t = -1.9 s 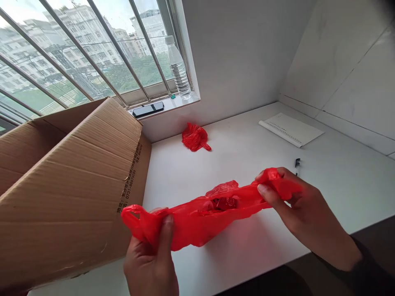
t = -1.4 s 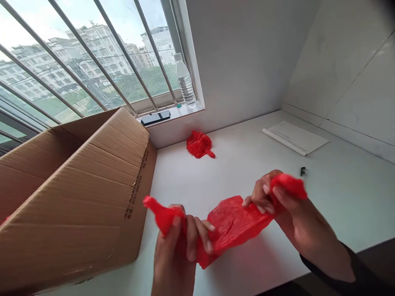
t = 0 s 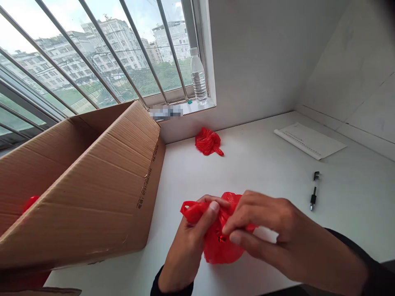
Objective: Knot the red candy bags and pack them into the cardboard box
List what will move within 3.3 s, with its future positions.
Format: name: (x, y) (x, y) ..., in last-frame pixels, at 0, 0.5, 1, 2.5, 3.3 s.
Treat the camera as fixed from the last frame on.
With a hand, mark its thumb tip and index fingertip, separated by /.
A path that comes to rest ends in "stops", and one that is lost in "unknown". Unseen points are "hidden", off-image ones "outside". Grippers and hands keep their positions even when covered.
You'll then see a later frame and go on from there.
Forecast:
red plastic candy bag: (222, 234) (232, 234) (232, 224) (228, 230) (246, 247)
left hand: (219, 201)/(228, 210) (214, 216)/(224, 207) (197, 231)/(202, 209) (231, 234)/(233, 210) (230, 260)/(237, 229)
right hand: (232, 224)/(229, 232) (225, 206)/(215, 210) (244, 195)/(243, 201) (239, 220)/(232, 217) (270, 224)/(257, 220)

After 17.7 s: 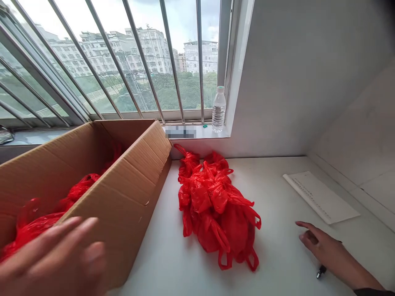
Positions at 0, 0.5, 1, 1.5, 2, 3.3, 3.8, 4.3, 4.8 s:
red plastic candy bag: (238, 230) (238, 230) (243, 225) (254, 226) (295, 246) (247, 259) (248, 252) (243, 261) (245, 273)
right hand: (301, 232)/(296, 224) (257, 223)/(250, 209) (271, 211)/(270, 214) (266, 217)/(267, 206) (314, 233)/(312, 232) (301, 258)/(295, 241) (305, 244)/(298, 241) (260, 270)/(254, 279) (259, 258)/(250, 233)

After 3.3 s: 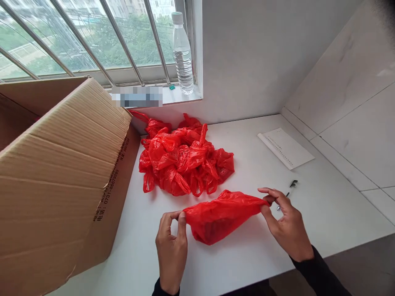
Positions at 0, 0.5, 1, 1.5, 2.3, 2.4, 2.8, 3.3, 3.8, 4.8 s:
red plastic candy bag: (219, 215) (219, 211) (213, 221) (215, 229) (210, 224) (209, 223) (208, 229) (205, 228) (205, 235) (205, 236)
left hand: (185, 215)/(187, 216) (176, 217)/(176, 212) (177, 250)/(182, 242) (181, 246)/(185, 245) (183, 242)/(180, 247) (189, 243)/(176, 258) (181, 240)/(163, 250) (174, 241)/(170, 238) (172, 241)/(171, 240) (162, 243)/(171, 240)
right hand: (263, 204)/(258, 192) (265, 193)/(261, 191) (224, 226)/(221, 233) (227, 214)/(220, 195) (215, 216)/(213, 219) (214, 214)/(212, 219) (211, 221)/(208, 226) (204, 222)/(201, 229) (204, 222)/(197, 224) (207, 232)/(205, 227)

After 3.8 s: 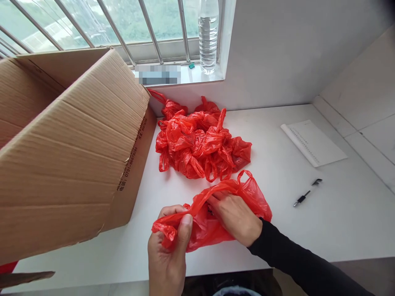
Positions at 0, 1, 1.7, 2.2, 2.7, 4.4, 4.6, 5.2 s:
red plastic candy bag: (216, 215) (215, 217) (221, 215) (223, 219) (223, 217) (219, 212) (221, 212) (223, 212)
left hand: (188, 215)/(185, 214) (177, 216)/(184, 214) (191, 215)/(198, 221) (192, 222)/(197, 237) (184, 219)/(188, 233) (188, 212)/(198, 221) (187, 212)/(193, 223) (188, 213)/(195, 220)
right hand: (215, 204)/(207, 205) (217, 213)/(215, 209) (230, 209)/(233, 207) (219, 196)/(231, 211) (231, 191)/(237, 212) (227, 195)/(225, 200) (229, 194)/(229, 201) (218, 202)/(213, 201)

